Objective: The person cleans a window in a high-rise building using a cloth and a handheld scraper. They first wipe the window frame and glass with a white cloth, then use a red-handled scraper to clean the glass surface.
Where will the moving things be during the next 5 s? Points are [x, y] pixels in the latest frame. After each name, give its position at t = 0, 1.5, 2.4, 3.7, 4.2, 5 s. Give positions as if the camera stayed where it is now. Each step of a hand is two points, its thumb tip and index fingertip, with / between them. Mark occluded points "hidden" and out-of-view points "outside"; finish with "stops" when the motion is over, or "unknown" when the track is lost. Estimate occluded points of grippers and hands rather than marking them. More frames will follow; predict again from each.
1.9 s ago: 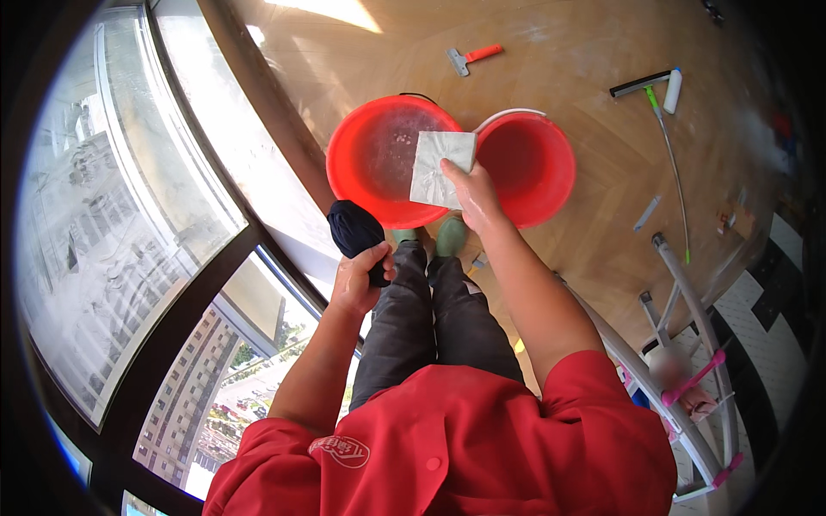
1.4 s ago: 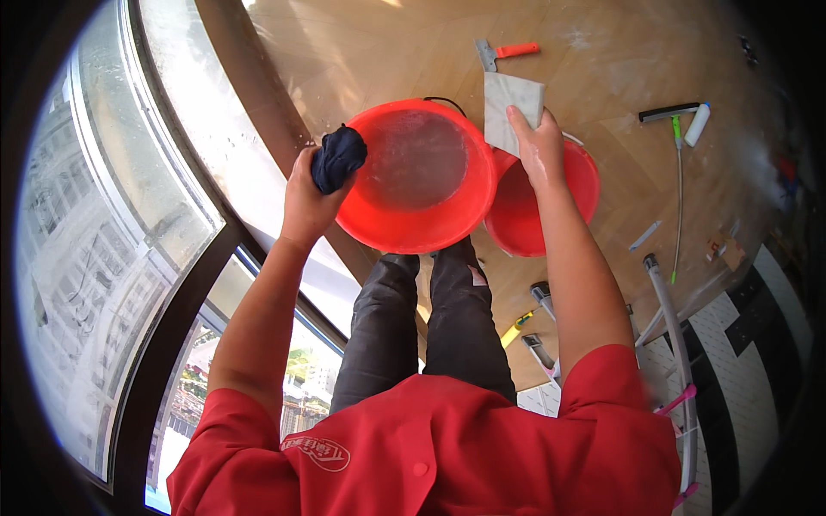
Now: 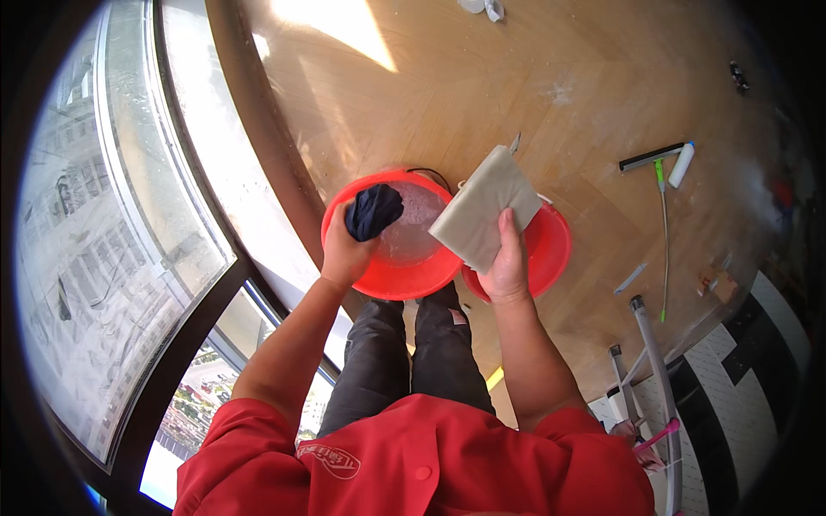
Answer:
white cleaning cloth pad: [484, 208] outside [661, 482] [741, 293] [780, 279] [737, 113]
dark navy cloth: [374, 212] outside [664, 491] [744, 301] [783, 291] [706, 172]
red-handled scraper: [515, 144] [677, 423] [637, 471] [713, 279] [751, 271] [702, 138]
aluminium stepladder with pink trim: [648, 406] [648, 406] [648, 406] [626, 455] [695, 429] hidden
left hand: [380, 230]/[360, 206] outside [657, 500]/[671, 474] [751, 306]/[744, 276] [787, 297]/[780, 264] [739, 162]/[708, 109]
right hand: [508, 210]/[488, 190] outside/[538, 482] [649, 513]/[659, 502] outside [708, 512]/[710, 508] unknown

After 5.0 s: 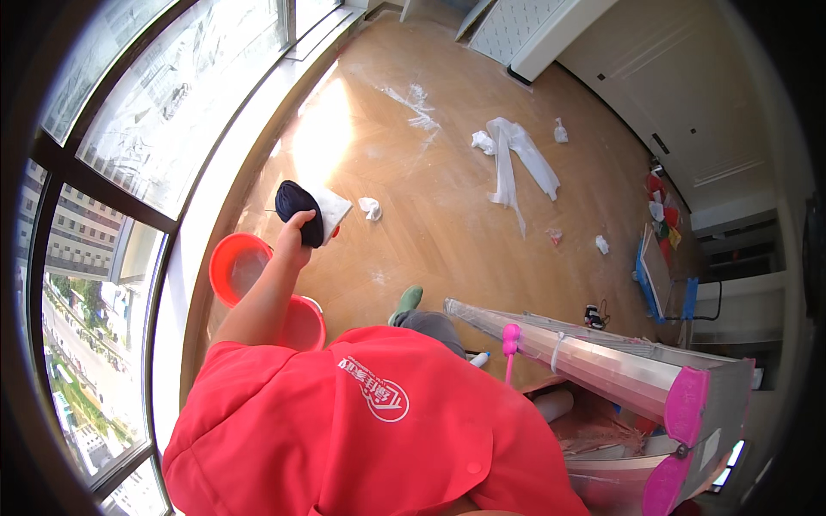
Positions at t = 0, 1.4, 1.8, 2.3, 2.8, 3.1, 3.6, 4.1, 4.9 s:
white cleaning cloth pad: [329, 210] [254, 250] [357, 222] [397, 180] [397, 102] [398, 16] outside outside outside
dark navy cloth: [298, 210] [262, 277] [387, 238] [421, 192] [414, 117] [413, 28] outside outside outside
red-handled scraper: [336, 231] hidden [365, 203] [401, 164] [418, 134] [397, 24] outside outside outside
aluminium stepladder with pink trim: [613, 400] [285, 22] [275, 32] [291, 29] [302, 21] stops
left hand: [311, 212]/[316, 207] [267, 261]/[263, 266] [375, 224]/[363, 240] [415, 181]/[401, 193] [417, 105]/[400, 112] [423, 22]/[400, 28] outside outside outside
right hand: [725, 424]/[726, 405] outside outside outside outside outside outside outside outside

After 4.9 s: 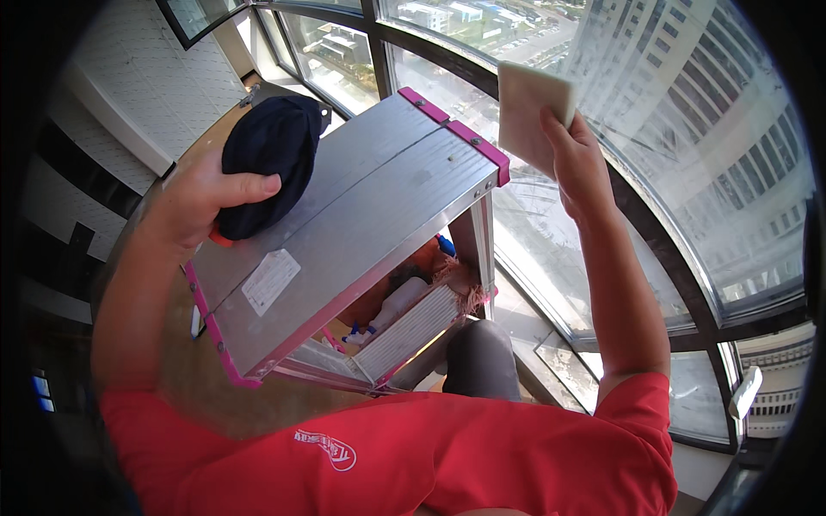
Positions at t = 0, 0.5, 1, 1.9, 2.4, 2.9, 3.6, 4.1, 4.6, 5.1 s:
white cleaning cloth pad: [534, 116] [429, 126] [438, 128] [416, 141] [405, 160] [396, 168] [533, 67] hidden hidden hidden
dark navy cloth: [268, 163] [251, 221] [316, 192] [278, 249] [296, 253] [299, 137] outside outside outside outside
red-handled scraper: [287, 101] [263, 170] [296, 161] [279, 206] [286, 216] [286, 108] outside outside outside outside
left hand: [272, 183]/[286, 154] [263, 241]/[267, 206] [324, 217]/[299, 196] [290, 273]/[275, 237] [298, 279]/[283, 246] [304, 156]/[286, 130] outside outside outside outside
right hand: [545, 106]/[534, 103] [440, 155]/[425, 127] [449, 146]/[437, 132] [424, 165]/[421, 138] [413, 182]/[408, 153] [415, 198]/[404, 160] [555, 81]/[545, 70] unknown

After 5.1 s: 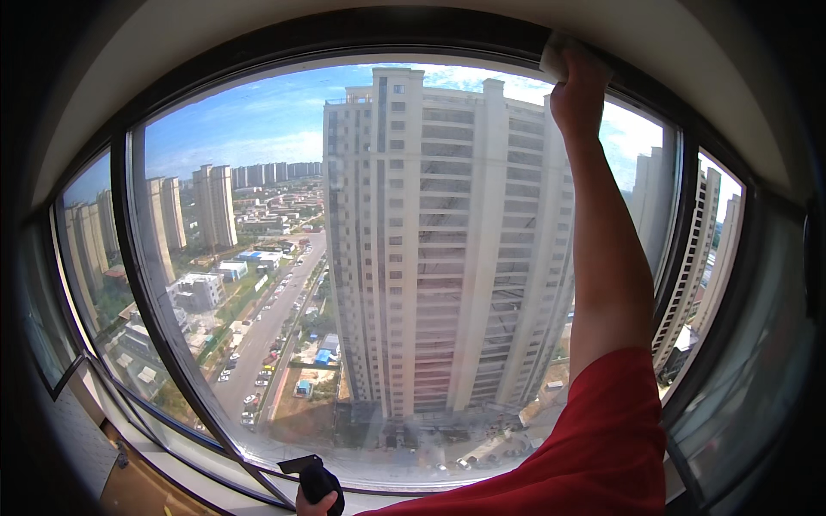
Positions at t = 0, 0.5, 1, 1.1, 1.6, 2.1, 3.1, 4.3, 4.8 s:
white cleaning cloth pad: [568, 61] [599, 68] [615, 77] [550, 61] [551, 67] [673, 111] [680, 146] [674, 171] [656, 287]
dark navy cloth: [320, 488] [345, 481] [344, 485] [351, 479] [376, 466] [339, 470] [357, 481] [353, 501] [373, 506]
red-handled scraper: [301, 466] [327, 452] [324, 455] [332, 449] [361, 434] [323, 454] [342, 457] [341, 476] [368, 477]
left hand: [337, 495]/[321, 472] [361, 487]/[348, 467] [362, 493]/[344, 467] [369, 486]/[350, 464] [393, 476]/[381, 455] [371, 479]/[360, 465] [367, 481]/[355, 465] [364, 503]/[359, 495] [379, 507]/[377, 505]
right hand: [564, 78]/[557, 53] [601, 82]/[590, 59] [613, 92]/[607, 70] [546, 75]/[533, 49] [553, 81]/[541, 63] [678, 126]/[676, 102] [673, 152]/[681, 133] [673, 184]/[673, 159] [644, 298]/[654, 276]

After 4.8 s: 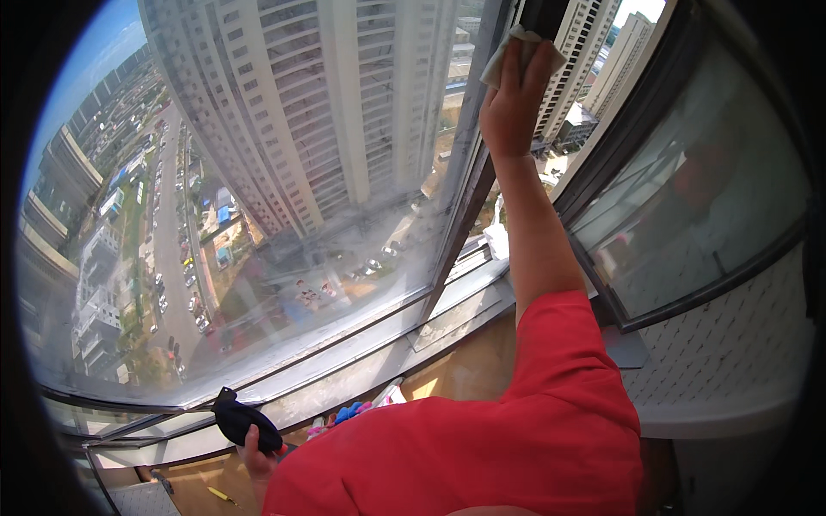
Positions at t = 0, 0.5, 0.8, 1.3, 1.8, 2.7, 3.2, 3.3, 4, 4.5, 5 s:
white cleaning cloth pad: [520, 59] [505, 192] [493, 135] [487, 155] [512, 78] [498, 116] [483, 171] [480, 180] [473, 172] [443, 281] [453, 261]
dark navy cloth: [246, 426] [246, 429] [250, 429] [250, 430] [244, 434] [245, 429] [238, 428] [236, 430] [247, 411] [257, 427] [269, 431]
red-handled scraper: [226, 399] [228, 399] [231, 398] [234, 399] [227, 402] [231, 398] [231, 397] [230, 398] [247, 381] [254, 399] [267, 405]
left hand: [250, 427]/[252, 420] [256, 435]/[257, 425] [256, 431]/[257, 424] [254, 432]/[253, 424] [252, 436]/[250, 426] [253, 433]/[249, 419] [238, 430]/[240, 428] [243, 435]/[240, 427] [252, 416]/[248, 408] [262, 432]/[262, 429] [276, 437]/[271, 430]
right hand: [498, 75]/[512, 42] [508, 201]/[521, 179] [483, 153]/[502, 127] [471, 169]/[500, 148] [496, 84]/[536, 69] [491, 131]/[501, 111] [480, 140]/[514, 134] [459, 185]/[488, 180] [463, 175]/[493, 170] [435, 281]/[453, 278] [441, 261]/[461, 257]

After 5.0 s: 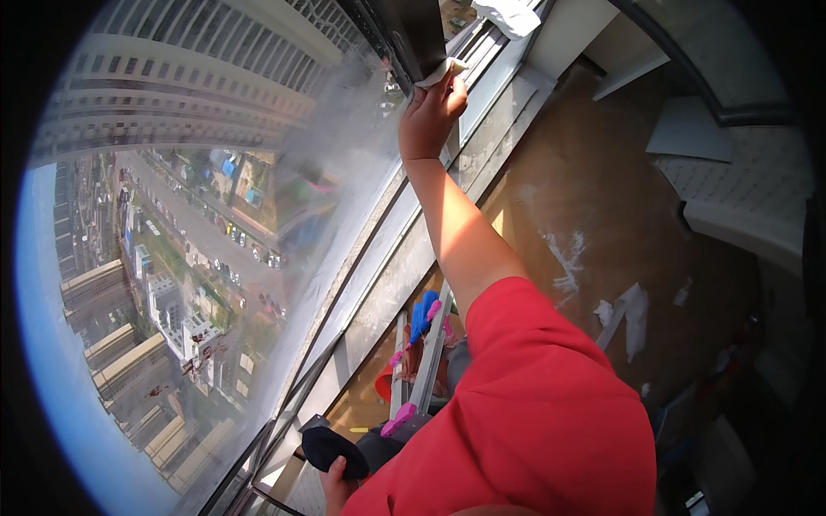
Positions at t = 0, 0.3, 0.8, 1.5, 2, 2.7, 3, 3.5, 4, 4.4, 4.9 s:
white cleaning cloth pad: [439, 75] [393, 52] [420, 102] [420, 105] [404, 11] [430, 71] [436, 87] [435, 158] [356, 280] [263, 451] [249, 489]
dark navy cloth: [333, 453] [334, 450] [334, 446] [328, 450] [324, 454] [329, 449] [340, 450] [341, 448] [310, 454] [324, 482] outside
red-handled scraper: [315, 423] [316, 421] [315, 414] [309, 417] [302, 421] [311, 417] [324, 421] [321, 418] [270, 424] [273, 455] [260, 502]
left hand: [342, 459]/[336, 443] [343, 459]/[332, 439] [342, 458]/[336, 438] [337, 460]/[332, 440] [334, 463]/[333, 445] [338, 460]/[334, 441] [345, 458]/[343, 443] [350, 458]/[347, 436] [338, 473]/[313, 432] [357, 494]/[312, 472] outside
right hand: [418, 85]/[449, 60] [390, 71]/[424, 38] [430, 86]/[423, 85] [429, 85]/[420, 89] [390, 23]/outside unknown

